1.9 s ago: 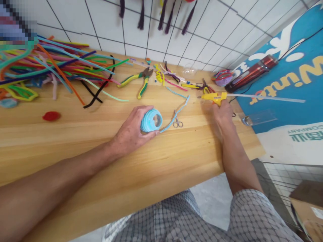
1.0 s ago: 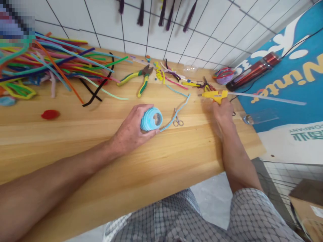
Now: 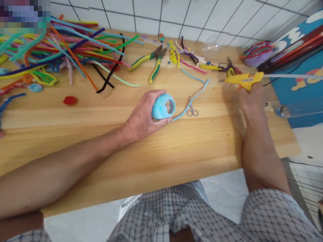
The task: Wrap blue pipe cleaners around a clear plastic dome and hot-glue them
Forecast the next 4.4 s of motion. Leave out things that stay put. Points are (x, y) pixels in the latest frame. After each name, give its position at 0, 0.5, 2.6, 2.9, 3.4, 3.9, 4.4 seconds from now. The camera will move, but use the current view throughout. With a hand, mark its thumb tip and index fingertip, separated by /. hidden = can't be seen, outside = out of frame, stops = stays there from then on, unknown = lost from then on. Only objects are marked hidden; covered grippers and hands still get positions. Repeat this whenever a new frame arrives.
yellow hot glue gun: (246, 80) (242, 83) (242, 81) (240, 82) (237, 80) stops
right hand: (240, 91)/(247, 87) (238, 91)/(241, 88) (235, 89)/(243, 84) (229, 101)/(230, 100) (177, 120)/(175, 118) (178, 107)/(178, 110) (167, 103)/(174, 103)

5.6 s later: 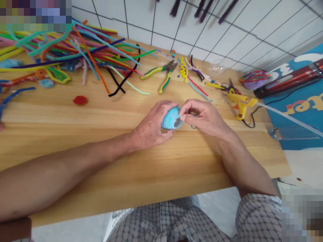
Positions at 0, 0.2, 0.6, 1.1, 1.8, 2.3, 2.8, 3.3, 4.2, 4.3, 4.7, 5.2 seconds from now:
left hand: (170, 129)/(181, 107) (170, 129)/(180, 107) (177, 129)/(182, 107) (176, 121)/(179, 110) (170, 119)/(172, 107) (173, 119)/(170, 106) (171, 116)/(171, 106) (175, 118)/(171, 106) (176, 122)/(173, 110) (176, 122)/(173, 110) (173, 118)/(170, 106) (172, 121)/(173, 107)
right hand: (178, 117)/(181, 117) (179, 118)/(181, 118) (180, 118)/(180, 119) (177, 119)/(178, 120) (178, 125)/(180, 113) (174, 130)/(177, 114) (170, 129)/(171, 116) (176, 125)/(176, 111) (182, 115)/(179, 115) (183, 115)/(180, 115) (182, 120)/(186, 109) (184, 116)/(180, 115)

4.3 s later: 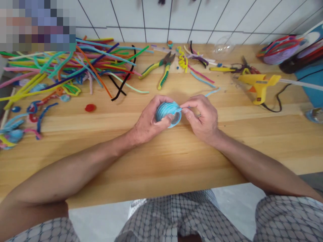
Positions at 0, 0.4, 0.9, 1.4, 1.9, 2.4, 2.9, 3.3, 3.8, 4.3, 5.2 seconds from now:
plastic dome wrapped in blue pipe cleaner: (169, 114) (168, 113) (168, 113) (169, 113) (169, 116) (168, 115) (166, 115) (166, 116) (168, 112) (161, 110) (163, 113)
left hand: (174, 117)/(171, 105) (172, 113)/(168, 101) (172, 116)/(172, 102) (173, 117)/(172, 104) (172, 120)/(173, 105) (171, 119)/(171, 106) (170, 120)/(166, 105) (171, 119)/(166, 104) (172, 118)/(168, 103) (166, 113)/(163, 99) (170, 118)/(169, 104)
right hand: (182, 109)/(179, 109) (183, 114)/(183, 102) (184, 110)/(180, 109) (185, 114)/(179, 112) (185, 116)/(177, 115) (183, 116)/(173, 115) (178, 117)/(169, 116) (178, 117)/(169, 116) (182, 115)/(174, 114) (167, 123)/(166, 107) (170, 113)/(169, 112)

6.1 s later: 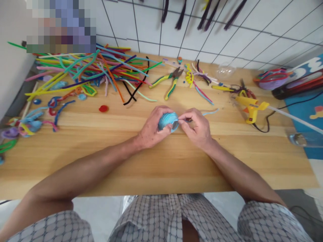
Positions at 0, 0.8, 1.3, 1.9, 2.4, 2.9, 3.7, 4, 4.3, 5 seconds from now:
left hand: (172, 126)/(173, 114) (171, 124)/(172, 112) (172, 125)/(171, 112) (170, 123)/(171, 111) (170, 122)/(172, 111) (173, 124)/(173, 112) (171, 121)/(170, 112) (170, 120)/(169, 111) (170, 119)/(168, 111) (173, 126)/(171, 109)
right hand: (178, 120)/(179, 121) (173, 127)/(173, 118) (169, 132)/(173, 118) (171, 131)/(172, 118) (183, 120)/(174, 119) (183, 121)/(174, 119) (170, 131)/(170, 115) (169, 131)/(170, 116) (168, 131)/(170, 115) (172, 130)/(172, 114)

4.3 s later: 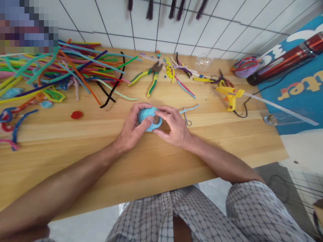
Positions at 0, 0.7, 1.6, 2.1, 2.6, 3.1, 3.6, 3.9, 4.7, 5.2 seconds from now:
left hand: (153, 117)/(151, 108) (158, 124)/(154, 106) (155, 119)/(153, 110) (155, 124)/(154, 111) (158, 125)/(157, 113) stops
right hand: (154, 129)/(153, 113) (158, 128)/(155, 112) (159, 128)/(155, 113) (158, 128)/(154, 116) (162, 121)/(160, 118) (160, 120)/(161, 122) stops

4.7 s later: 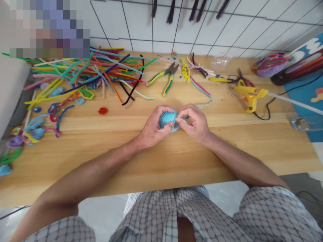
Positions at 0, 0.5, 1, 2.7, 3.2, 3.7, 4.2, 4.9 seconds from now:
yellow hot glue gun: (251, 94) (251, 94) (251, 94) (249, 93) (238, 92) (201, 107) (200, 108) (199, 109)
left hand: (175, 124)/(172, 114) (174, 124)/(172, 113) (171, 123)/(171, 113) (170, 118)/(168, 107) (163, 119)/(165, 109) (163, 120)/(169, 111) (165, 121)/(170, 111) (166, 121)/(172, 113)
right hand: (175, 119)/(178, 119) (175, 119)/(177, 120) (175, 118)/(177, 120) (245, 98)/(253, 102) (222, 102)/(230, 101) (189, 114)/(197, 114) (190, 114)/(196, 117) (190, 115)/(195, 118)

